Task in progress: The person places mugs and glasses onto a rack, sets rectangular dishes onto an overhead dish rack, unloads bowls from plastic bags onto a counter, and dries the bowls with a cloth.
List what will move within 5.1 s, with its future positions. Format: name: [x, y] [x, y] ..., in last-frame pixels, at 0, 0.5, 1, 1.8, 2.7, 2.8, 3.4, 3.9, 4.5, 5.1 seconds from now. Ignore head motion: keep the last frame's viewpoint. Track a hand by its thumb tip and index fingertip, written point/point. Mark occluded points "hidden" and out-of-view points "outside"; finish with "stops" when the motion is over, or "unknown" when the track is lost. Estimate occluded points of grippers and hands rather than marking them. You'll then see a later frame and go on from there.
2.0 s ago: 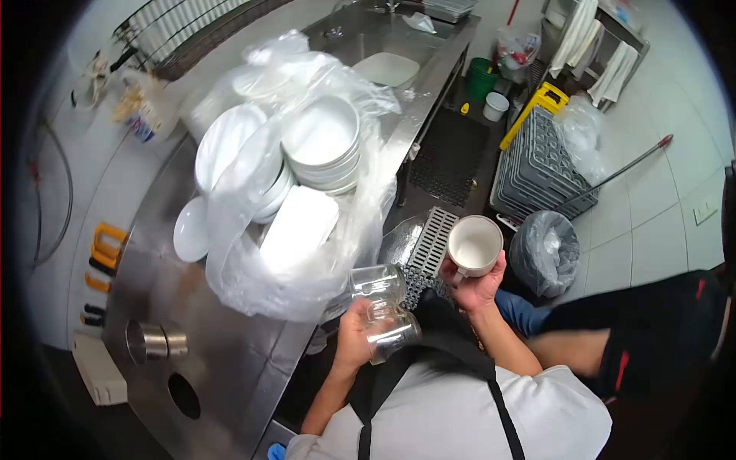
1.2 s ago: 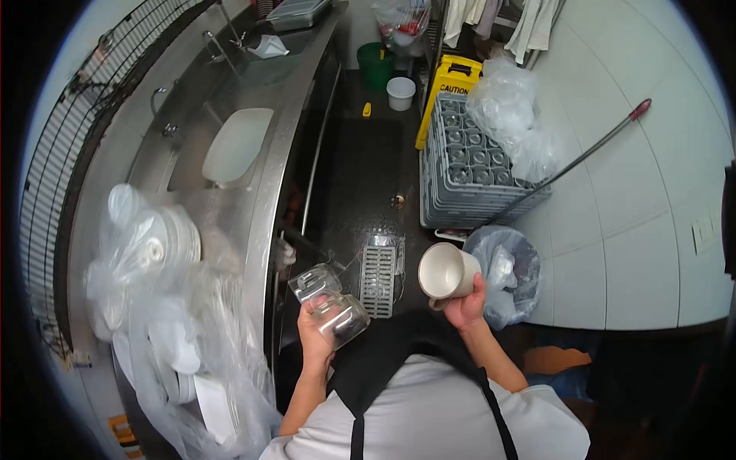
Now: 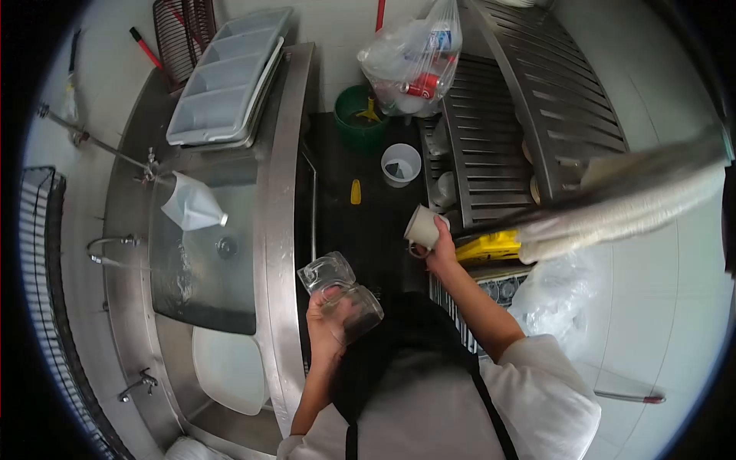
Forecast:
white ceramic mug: [424, 229] [424, 129] [462, 52] [465, 22] stops
clear glass mug: [327, 273] [313, 144] [333, 141] [399, 110] [476, 60] [478, 54] [486, 52] [486, 52] [486, 52] hidden
clear glass mug: [358, 310] [333, 171] [354, 155] [401, 119] [429, 109] [428, 113] [415, 108] [427, 98] [481, 62] [481, 52]
clear glass mug: hidden hidden hidden hidden [421, 104] [420, 108] [406, 104] [409, 97] [418, 102] [404, 113]
left hand: [347, 302]/[337, 290] [326, 160]/[319, 156] [343, 148]/[332, 147] [398, 114]/[396, 116] [428, 106]/[427, 104] [426, 109]/[425, 109] [413, 104]/[411, 105] [412, 93]/[416, 99] [417, 98]/[417, 102] [402, 107]/[404, 114]
right hand: [438, 217]/[432, 217] [445, 148]/[445, 156] [465, 77]/[486, 71] [458, 80]/[461, 85] [473, 61]/[483, 59] [473, 56]/[482, 54] [488, 52]/[501, 58] [428, 101]/[420, 95] [473, 63]/[490, 61] [474, 51]/[484, 51]

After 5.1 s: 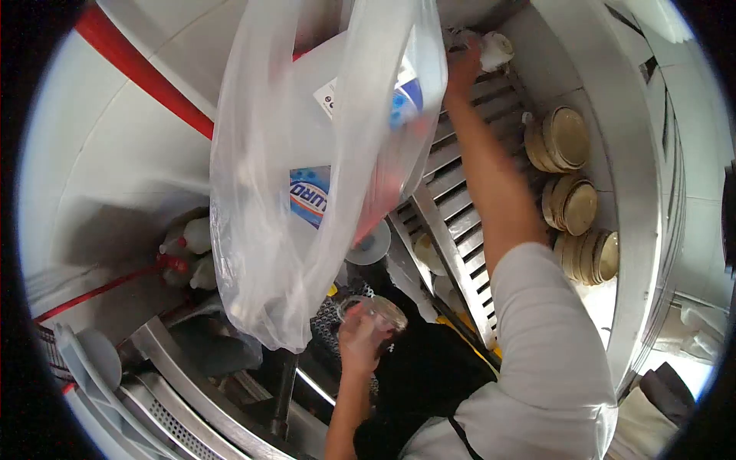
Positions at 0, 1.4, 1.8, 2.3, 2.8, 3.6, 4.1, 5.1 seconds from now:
clear glass mug: [377, 317] [479, 111] hidden hidden hidden hidden hidden hidden
left hand: [370, 313]/[372, 303] [374, 388]/[368, 380] [376, 443]/[373, 437] [445, 453]/[449, 448] outside/[469, 459] outside outside outside
right hand: [443, 47]/[465, 42] [452, 106]/[483, 102] [381, 299]/[388, 276] [342, 421]/[332, 410] [375, 454]/[372, 446] outside outside outside

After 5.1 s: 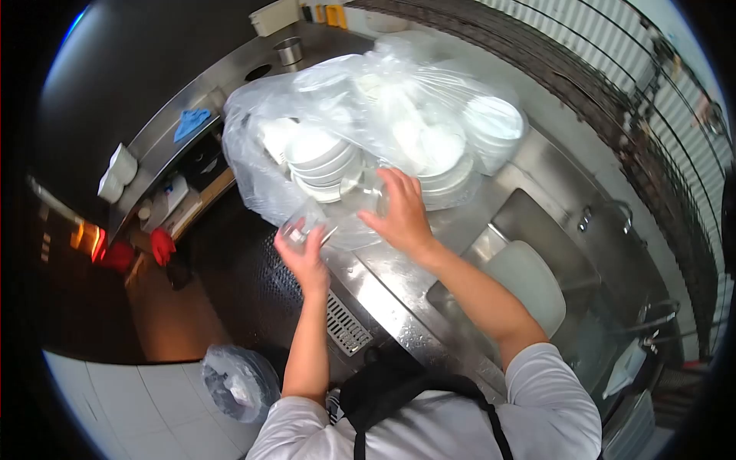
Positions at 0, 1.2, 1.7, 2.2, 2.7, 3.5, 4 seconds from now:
clear drinking glass: [367, 193] outside outside outside outside hidden hidden
clear drinking glass: [306, 229] outside outside outside outside hidden hidden
left hand: [315, 230]/[292, 221] outside/[568, 451] outside outside outside outside outside/[544, 458]
right hand: [369, 208]/[384, 170] outside outside outside outside outside outside

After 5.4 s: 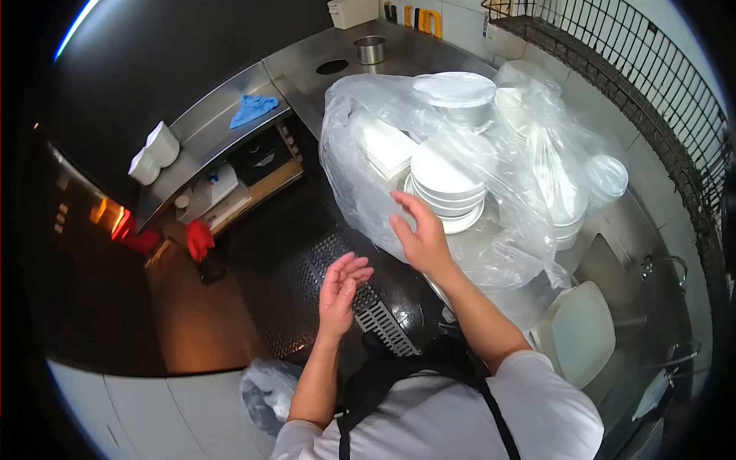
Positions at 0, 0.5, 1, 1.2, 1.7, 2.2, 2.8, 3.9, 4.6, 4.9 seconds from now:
round white plate: [454, 89] [454, 89] [454, 89] [454, 89] [454, 89] [456, 93] [406, 94] [348, 28] [592, 49] [611, 72]
large clear plastic bag: [420, 172] [408, 163] [425, 136] [402, 130] stops
left hand: [351, 277]/[350, 253] [354, 131]/[365, 125] [376, 100]/[379, 86] [371, 105]/[379, 105] [348, 94]/[360, 89] [426, 84]/[427, 87] [389, 87]/[401, 94] [268, 50]/[311, 41] [300, 95]/[313, 94] [347, 113]/[355, 105]
right hand: [397, 217]/[395, 198] [411, 106]/[411, 108] [434, 68]/[433, 55] [369, 108]/[371, 103] [383, 148]/[399, 143] [474, 116]/[486, 125] [418, 113]/[438, 114] [351, 47]/[370, 52] [618, 59]/[622, 70] [633, 80]/[644, 94]

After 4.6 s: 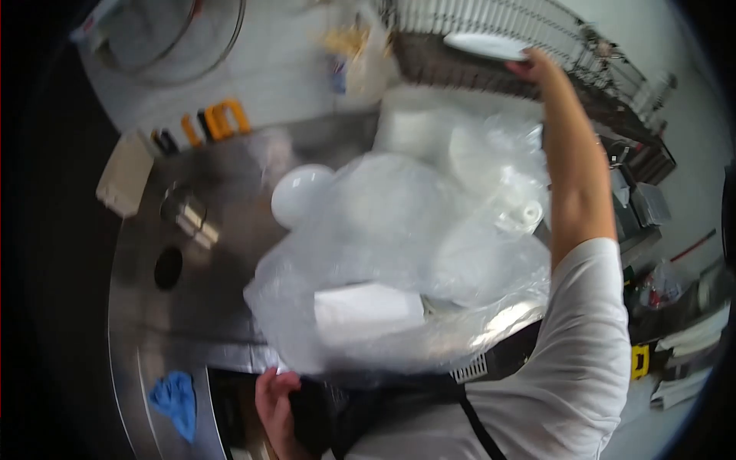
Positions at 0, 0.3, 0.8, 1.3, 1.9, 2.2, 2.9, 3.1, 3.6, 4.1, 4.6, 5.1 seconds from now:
round white plate: [488, 46] [496, 53] [504, 56] stops
stack of white rectangular plates: [368, 312] [368, 312] [368, 312] [368, 312] [363, 325] [366, 324] [436, 410] [509, 417] [600, 393] [657, 281] [687, 159] [649, 125]
large clear plastic bag: [397, 270] [397, 270] [394, 282] [397, 290] [407, 278] stops
left hand: [284, 393]/[272, 366] [336, 339]/[326, 321] [328, 355]/[320, 348] [313, 302]/[312, 316] [325, 305]/[335, 308] [317, 327]/[326, 314] [371, 423]/[374, 379] [454, 439]/[457, 397] [585, 397]/[586, 370] [646, 276]/[641, 261] [679, 150]/[678, 149] [651, 122]/[643, 119]
right hand: [519, 47]/[517, 52] [520, 52]/[527, 56] [396, 337]/[394, 330] [409, 315]/[421, 303] [405, 308]/[406, 296] [415, 318]/[417, 303] [482, 418]/[486, 390] [535, 424]/[537, 400] [604, 406]/[603, 393] [663, 300]/[661, 293] [696, 163]/[692, 156] [652, 118]/[647, 117]

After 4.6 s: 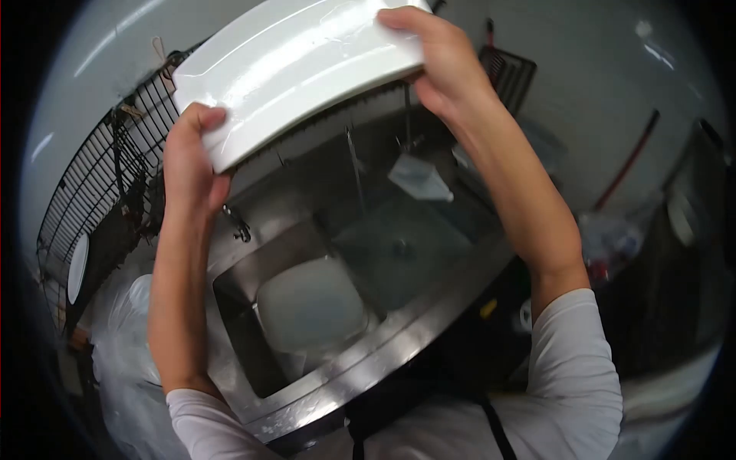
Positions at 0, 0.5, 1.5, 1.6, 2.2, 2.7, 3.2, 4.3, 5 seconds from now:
stack of white rectangular plates: [301, 71] [330, 69] [329, 74] [329, 75] [327, 66] [316, 66] [330, 58] [377, 46] [338, 66]
left hand: [213, 114]/[219, 115] [299, 70]/[299, 79] [297, 76]/[292, 79] [301, 77]/[294, 78] [309, 68]/[296, 62] [313, 62]/[299, 57] [342, 59]/[312, 51] [399, 70]/[384, 37] [314, 407]/[308, 404]
right hand: [383, 21]/[371, 22] [348, 45]/[348, 53] [355, 63]/[343, 41] [357, 65]/[347, 36] [360, 55]/[341, 26] [346, 52]/[319, 32] [336, 20]/[333, 37] [384, 29]/[385, 20] [405, 270]/[366, 247]

